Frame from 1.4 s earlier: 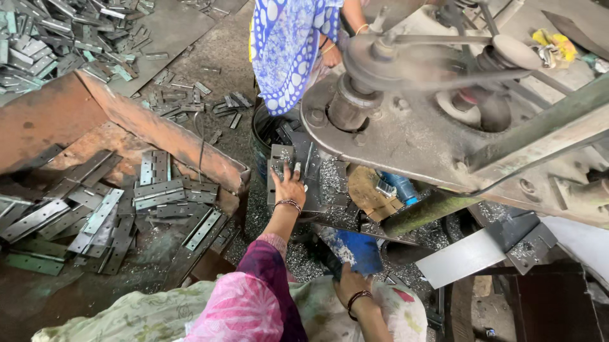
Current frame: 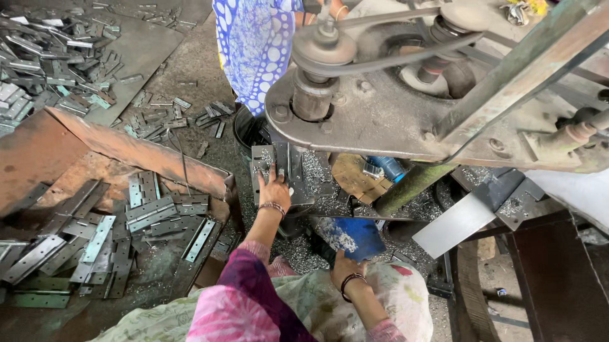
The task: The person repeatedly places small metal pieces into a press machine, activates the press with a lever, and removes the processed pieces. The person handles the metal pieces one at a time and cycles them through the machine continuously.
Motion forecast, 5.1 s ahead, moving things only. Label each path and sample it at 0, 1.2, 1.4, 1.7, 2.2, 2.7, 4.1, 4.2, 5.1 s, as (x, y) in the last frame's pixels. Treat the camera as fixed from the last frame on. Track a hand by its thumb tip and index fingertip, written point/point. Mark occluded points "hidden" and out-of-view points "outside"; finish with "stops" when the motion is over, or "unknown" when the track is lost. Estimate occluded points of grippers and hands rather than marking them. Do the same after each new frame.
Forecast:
black wrapped press lever: (323, 250) (331, 259) (331, 259) (326, 257) (319, 254) (319, 255) (319, 249) (320, 255) (324, 250)
steel hinge: (288, 163) (314, 186) (301, 192) (295, 189) (293, 184) (293, 181) (292, 158) (293, 163) (289, 152)
steel hinge: (198, 239) (198, 239) (198, 239) (198, 239) (198, 239) (198, 239) (198, 239) (198, 239) (204, 227)
left hand: (286, 191)/(282, 188) (292, 193)/(294, 188) (275, 192)/(269, 185) (296, 212)/(289, 208) (290, 206)/(287, 204) (290, 205)/(288, 202) (293, 194)/(289, 193) (294, 196)/(290, 195) (205, 231)/(198, 225)
right hand: (334, 269)/(342, 258) (336, 201)/(337, 196) (324, 208)/(324, 200) (313, 225)/(310, 208) (330, 271)/(337, 260) (330, 268)/(338, 263) (333, 270)/(344, 266) (336, 269)/(343, 261) (335, 271)/(345, 260)

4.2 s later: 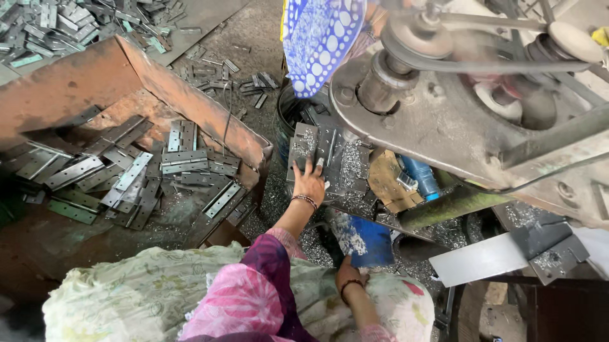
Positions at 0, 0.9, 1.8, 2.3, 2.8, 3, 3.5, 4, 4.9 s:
steel hinge: (329, 149) (328, 137) (328, 137) (328, 137) (328, 137) (328, 137) hidden hidden hidden
steel hinge: (222, 199) (227, 190) (227, 169) (323, 182) (323, 173) (325, 173) (324, 155) (325, 157) (330, 143)
left hand: (322, 182)/(317, 180) (226, 193)/(220, 186) (221, 175)/(206, 168) (313, 192)/(304, 184) (317, 192)/(315, 188) (321, 194)/(318, 188) (320, 178)/(316, 175) (324, 184)/(317, 178) (323, 174)/(320, 170)

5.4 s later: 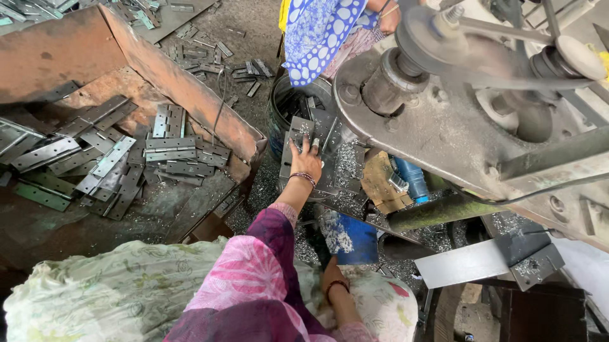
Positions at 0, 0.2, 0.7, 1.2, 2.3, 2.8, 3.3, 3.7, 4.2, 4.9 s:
black wrapped press lever: (320, 247) (318, 245) (330, 244) (323, 246) (325, 225) (320, 244) (324, 247) (329, 240) (323, 244) (324, 243)
steel hinge: (328, 134) (325, 136) (321, 165) (312, 186) (320, 176) (322, 164) (322, 156) (321, 159) (320, 149) (325, 143)
left hand: (317, 163)/(313, 158) (315, 164)/(313, 159) (308, 199)/(305, 195) (308, 200)/(310, 194) (310, 201)/(307, 194) (311, 195)/(307, 190) (312, 182)/(308, 179) (312, 176)/(309, 173) (310, 178)/(305, 176) (313, 177)/(309, 172)
right hand: (326, 270)/(338, 256) (318, 273)/(332, 258) (333, 266)/(345, 257) (327, 261)/(341, 253) (325, 231)/(336, 211) (322, 274)/(331, 254) (328, 271)/(334, 256) (333, 261)/(337, 252) (333, 267)/(339, 255) (335, 268)/(345, 249)

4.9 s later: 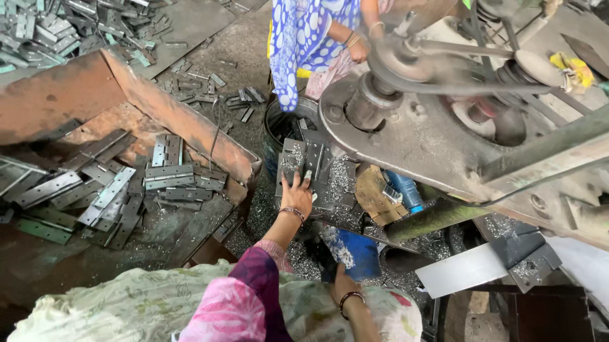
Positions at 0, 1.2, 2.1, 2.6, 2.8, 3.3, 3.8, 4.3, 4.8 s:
steel hinge: (180, 205) (176, 210) (180, 212) (287, 192) (310, 198) (317, 190) (318, 181) stops
left hand: (310, 194)/(306, 190) (188, 205)/(170, 213) (181, 221)/(172, 226) (277, 205)/(254, 194) (300, 205)/(290, 193) (319, 214)/(314, 214) (317, 208)/(314, 208) (313, 213)/(312, 212) (312, 205)/(308, 202)

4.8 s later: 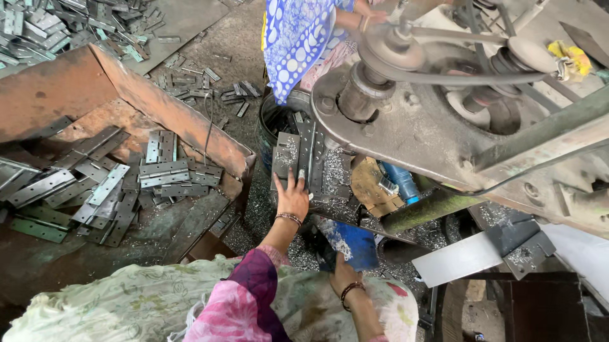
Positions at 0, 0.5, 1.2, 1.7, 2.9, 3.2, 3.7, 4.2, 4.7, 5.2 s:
black wrapped press lever: (324, 251) (317, 255) (319, 253) (312, 257) (327, 249) (332, 264) (324, 258) (317, 252) stops
steel hinge: (310, 169) (307, 166) (310, 165) (304, 158) (307, 194) (322, 194) (305, 190) (306, 179) (307, 172) (305, 164)
left hand: (306, 195)/(302, 191) (304, 190)/(300, 188) (303, 181)/(301, 181) (302, 166)/(299, 163) (285, 202)/(285, 194) (297, 197)/(299, 191) (304, 217)/(296, 207) (299, 200)/(297, 197) (300, 193)/(296, 189) (301, 199)/(297, 195)
right hand: (333, 274)/(340, 259) (329, 279)/(335, 259) (329, 274)/(332, 258) (326, 275)/(331, 256) (328, 236)/(341, 220) (343, 205)/(346, 200) (314, 218)/(313, 198) (323, 274)/(332, 255) stops

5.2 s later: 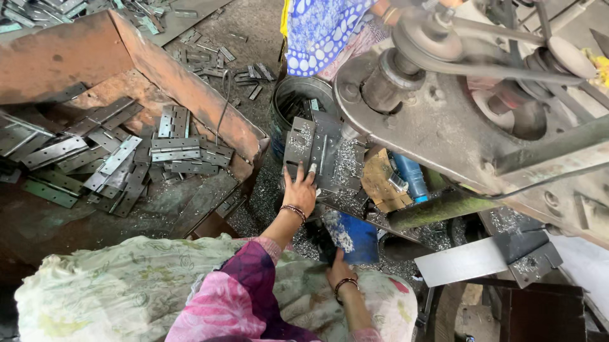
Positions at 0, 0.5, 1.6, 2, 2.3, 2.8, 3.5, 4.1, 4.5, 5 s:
black wrapped press lever: (325, 244) (321, 247) (337, 242) (339, 237) (341, 237) (334, 239) (336, 241) (322, 245) stops
steel hinge: (323, 155) (326, 147) (327, 134) stops
steel hinge: (193, 168) (193, 168) (193, 168) (196, 170) (192, 169) (189, 171) (322, 177) (324, 168) (323, 164) (323, 156)
left hand: (314, 190)/(310, 186) (318, 182)/(314, 176) (226, 162)/(213, 155) (199, 170)/(177, 165) (203, 174)/(184, 176) (210, 169)/(206, 165) (315, 204)/(313, 198) (319, 192)/(318, 190) (318, 189)/(310, 184) (319, 184)/(314, 176)
right hand: (329, 265)/(341, 246) (329, 272)/(335, 252) (343, 261)/(353, 239) (350, 260)/(356, 235) (350, 259)/(356, 234) (342, 261)/(350, 235) (340, 266)/(349, 235) (329, 269)/(334, 250) (335, 272)/(346, 252) (336, 271)/(342, 257)

